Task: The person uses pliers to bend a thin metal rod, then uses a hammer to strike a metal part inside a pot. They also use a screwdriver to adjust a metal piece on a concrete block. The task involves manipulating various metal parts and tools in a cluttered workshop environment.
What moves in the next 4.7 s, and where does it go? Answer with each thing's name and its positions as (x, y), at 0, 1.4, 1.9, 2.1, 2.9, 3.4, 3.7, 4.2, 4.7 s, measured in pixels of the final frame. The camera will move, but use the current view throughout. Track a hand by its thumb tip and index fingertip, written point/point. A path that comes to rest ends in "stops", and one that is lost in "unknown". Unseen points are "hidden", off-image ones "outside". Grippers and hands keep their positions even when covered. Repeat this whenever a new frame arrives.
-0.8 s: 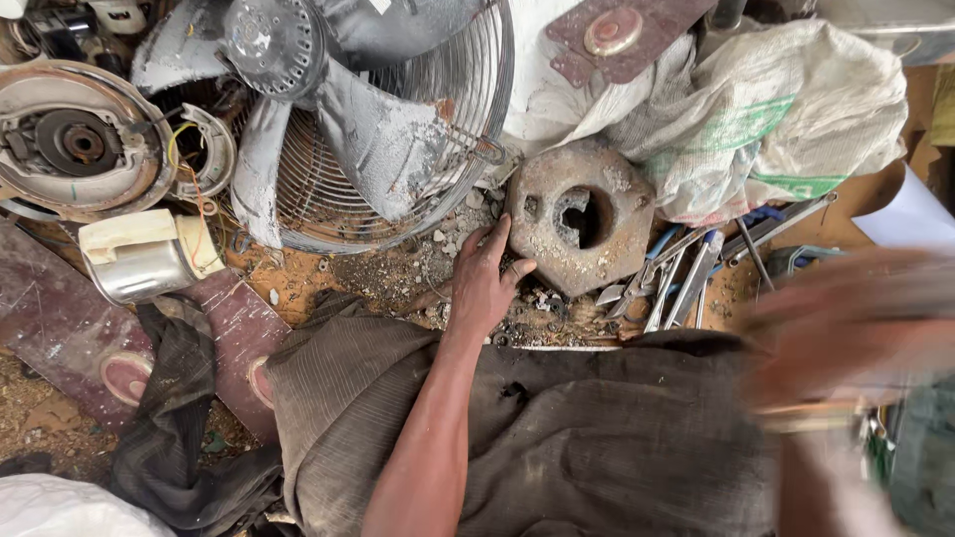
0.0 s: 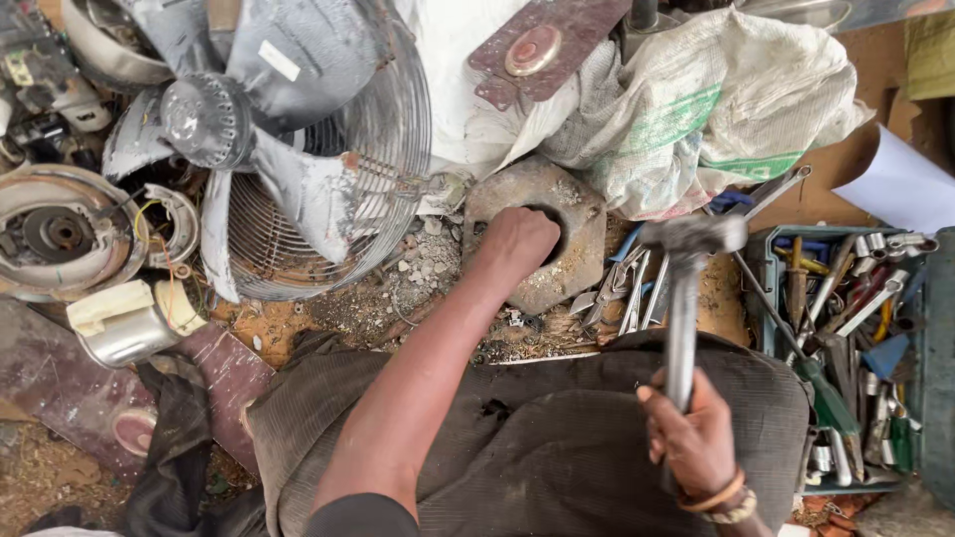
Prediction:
steel-handled hammer: (682, 306) (541, 369) (545, 392) (547, 398) (535, 395) stops
maroon ceiling fan blade: (564, 30) (564, 30) (564, 30) (564, 30) (564, 30) (564, 30) outside (577, 184) (856, 83)
left hand: (529, 236)/(528, 245) (221, 442)/(202, 424) (163, 380)/(115, 361) (391, 294)/(376, 269) (445, 283)/(436, 271) (455, 287)/(451, 277) (457, 276)/(455, 268) (465, 271)/(462, 264) (473, 288)/(473, 285)
right hand: (645, 390)/(653, 382) (526, 399)/(533, 394) (549, 442)/(562, 402) (578, 466)/(575, 416) (714, 308)/(726, 303) (578, 129)/(600, 77) (526, 85)/(526, 41) (614, 313)/(585, 281) (847, 238)/(862, 218)

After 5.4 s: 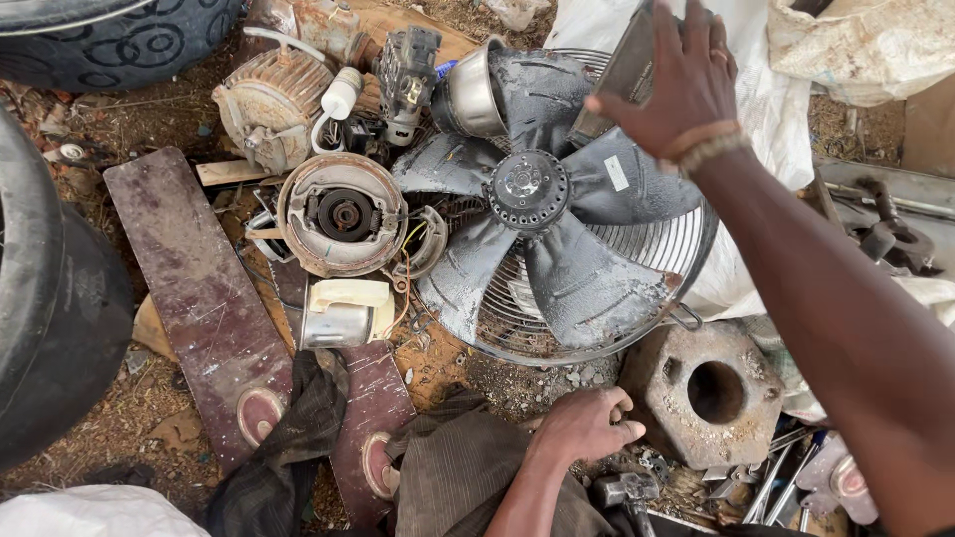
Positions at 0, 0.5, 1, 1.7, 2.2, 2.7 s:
long rectangular metal box with black end: (627, 75) (653, 39) (732, 420) (681, 485) (527, 424) (380, 376)
left hand: (638, 436)/(625, 413) (652, 422)/(643, 402) (699, 487)/(673, 360) (652, 499)/(665, 444) (531, 425)/(497, 365) (354, 376)/(285, 373)
right hand: (593, 107)/outside (656, 32)/outside (802, 406)/(777, 386) outside/(680, 501) (545, 443)/(550, 413) (543, 378)/(539, 359)

